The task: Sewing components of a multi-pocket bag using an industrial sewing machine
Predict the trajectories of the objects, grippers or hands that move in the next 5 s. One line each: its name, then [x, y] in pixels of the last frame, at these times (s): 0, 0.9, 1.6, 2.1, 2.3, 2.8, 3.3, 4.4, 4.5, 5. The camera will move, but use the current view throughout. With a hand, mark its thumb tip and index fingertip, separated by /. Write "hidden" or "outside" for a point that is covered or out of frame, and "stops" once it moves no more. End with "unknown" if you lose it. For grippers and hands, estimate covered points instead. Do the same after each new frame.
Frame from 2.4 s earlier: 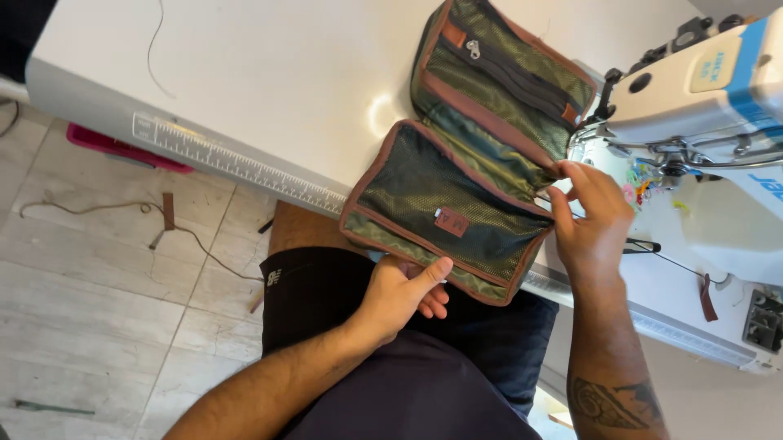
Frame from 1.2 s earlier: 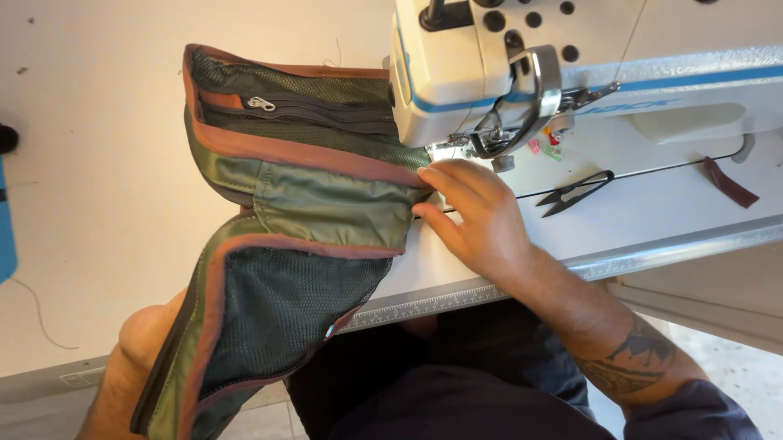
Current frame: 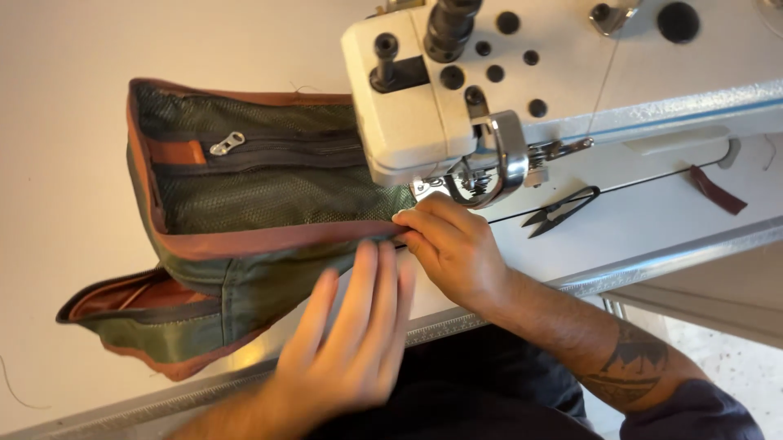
green mesh-pocket bag with brown trim: [251, 208] [248, 202] [248, 205] [246, 208] [247, 204] [259, 218] [272, 214] [277, 213] [273, 211] [252, 204]
left hand: [374, 314]/[401, 290] [406, 206]/[407, 210] [407, 212]/[413, 222] [402, 222]/[405, 233] [402, 214]/[411, 227] [443, 248]/[429, 268] [432, 217]/[434, 236] [431, 217]/[431, 231] [428, 215]/[429, 227] [404, 219]/[403, 228]
right hand: [402, 225]/[395, 219] [461, 201]/[456, 212] [456, 201]/[465, 224] [425, 200]/[452, 216] [434, 204]/[469, 221] [437, 195]/[457, 218] [444, 193]/[455, 212] [424, 211]/[431, 217] [424, 208]/[428, 213] [419, 210]/[417, 211]

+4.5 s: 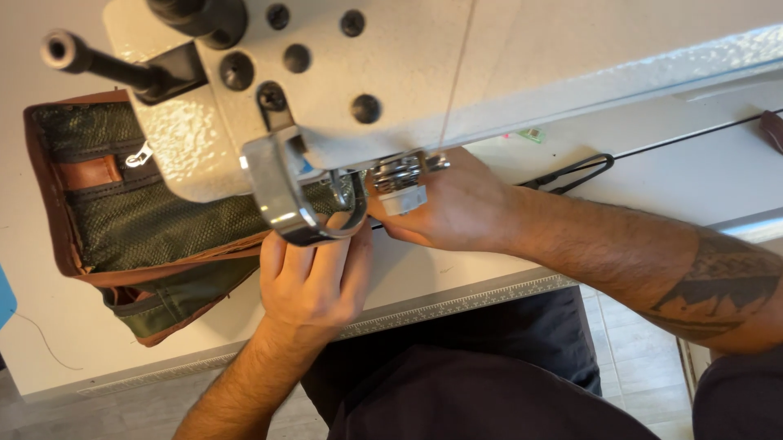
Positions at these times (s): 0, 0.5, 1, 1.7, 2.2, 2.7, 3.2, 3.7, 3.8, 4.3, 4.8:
green mesh-pocket bag with brown trim: [165, 222] [179, 200] [187, 209] [192, 208] [193, 209] [195, 209] [170, 204] [158, 205] [157, 204] [166, 200] [176, 199]
left hand: [354, 216]/[364, 226] [329, 220]/[337, 225] [316, 233]/[330, 228] [319, 234]/[331, 228] [318, 235]/[331, 227] [314, 232]/[326, 225] [321, 221]/[333, 223] [316, 211]/[335, 221] [326, 209]/[338, 213] [337, 217]/[337, 212] [334, 213]/[340, 209]
right hand: [373, 197]/[378, 202] [376, 195]/[374, 196] [368, 213]/[362, 211] [367, 201]/[366, 198] [359, 193]/[354, 191] [349, 191]/[353, 190] [359, 203]/[341, 191] [362, 204]/[391, 234] [371, 196]/[381, 224] [366, 190]/[384, 192] [392, 206]/[361, 196]

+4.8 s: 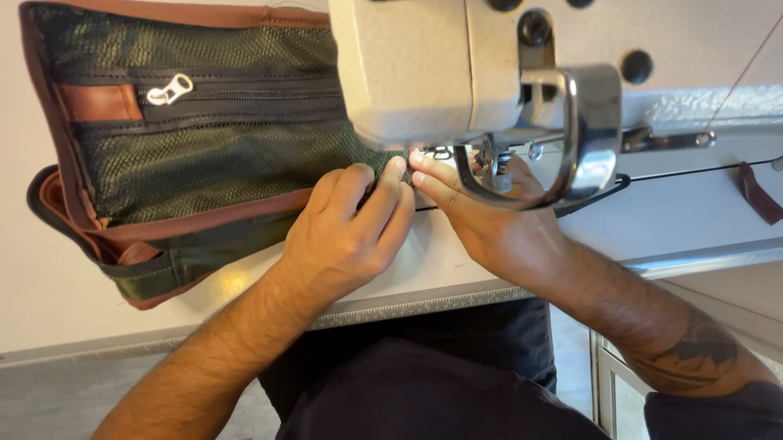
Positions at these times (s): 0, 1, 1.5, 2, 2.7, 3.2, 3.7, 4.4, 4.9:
green mesh-pocket bag with brown trim: [214, 147] [202, 155] [200, 158] [202, 155] [204, 157] [199, 140] [192, 136] [201, 146] [204, 148]
left hand: [396, 185]/[398, 183] [385, 175]/[389, 202] [387, 179]/[386, 206] [386, 182]/[385, 212] [389, 183]/[389, 211] [389, 179]/[386, 207] [392, 178]/[388, 183] [392, 189]/[372, 217] [388, 180]/[383, 196]
right hand: [440, 187]/[413, 174] [443, 203]/[409, 179] [435, 202]/[408, 178] [439, 208]/[411, 175] [436, 209]/[411, 178] [456, 186]/[448, 165] [440, 171]/[453, 179] [510, 185]/[440, 190] [442, 213]/[415, 184]

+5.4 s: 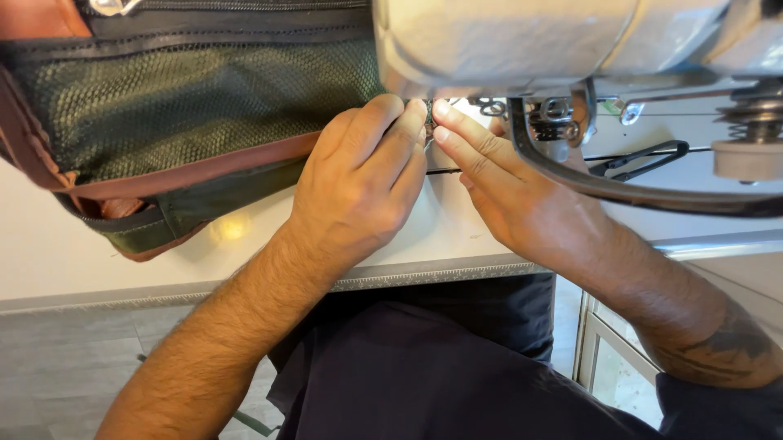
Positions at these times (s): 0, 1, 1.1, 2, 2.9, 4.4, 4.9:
green mesh-pocket bag with brown trim: [196, 86] [193, 108] [192, 106] [198, 101] [203, 117] [251, 136] [204, 145]
left hand: [416, 130]/[413, 136] [409, 137]/[410, 144] [406, 137]/[406, 150] [416, 135]/[404, 167] [405, 129]/[399, 170] [414, 116]/[393, 128] [342, 103]/[346, 108]
right hand: [470, 161]/[437, 131] [461, 166]/[436, 131] [461, 167]/[437, 130] [475, 179]/[450, 144] [469, 176]/[439, 141] [468, 166]/[466, 160] [464, 150]/[448, 125]

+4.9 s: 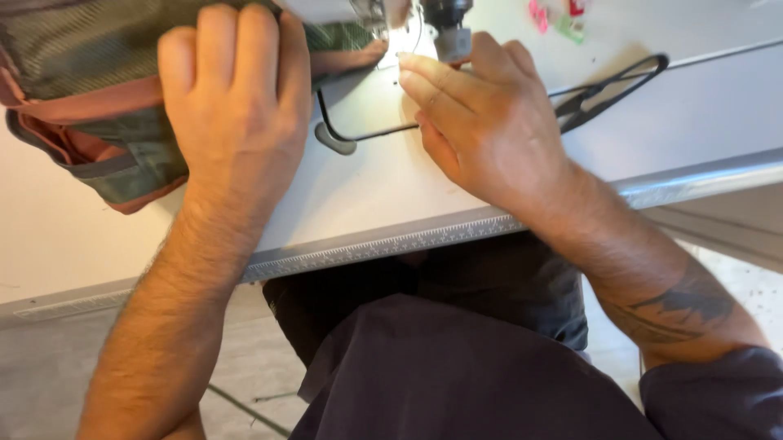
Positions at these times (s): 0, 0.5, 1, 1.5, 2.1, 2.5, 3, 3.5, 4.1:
green mesh-pocket bag with brown trim: [141, 61] [134, 20] outside [162, 7] [169, 20] [168, 24] [170, 22] [179, 29] [182, 22]
left hand: [270, 26]/[284, 41] [306, 39]/[304, 97] [312, 26]/[308, 39] [330, 42]/[336, 80] [335, 43]/[349, 55] [338, 44]/[356, 35] [340, 42]/[342, 67] [348, 41]/[348, 62] [347, 43]/[343, 81]
right hand: [420, 96]/[398, 70] [425, 102]/[403, 73] [421, 113]/[403, 46] [415, 112]/[404, 59] [415, 117]/[406, 57] [415, 119]/[399, 57] [413, 113]/[392, 58] [416, 114]/[394, 56] [418, 118]/[395, 60]

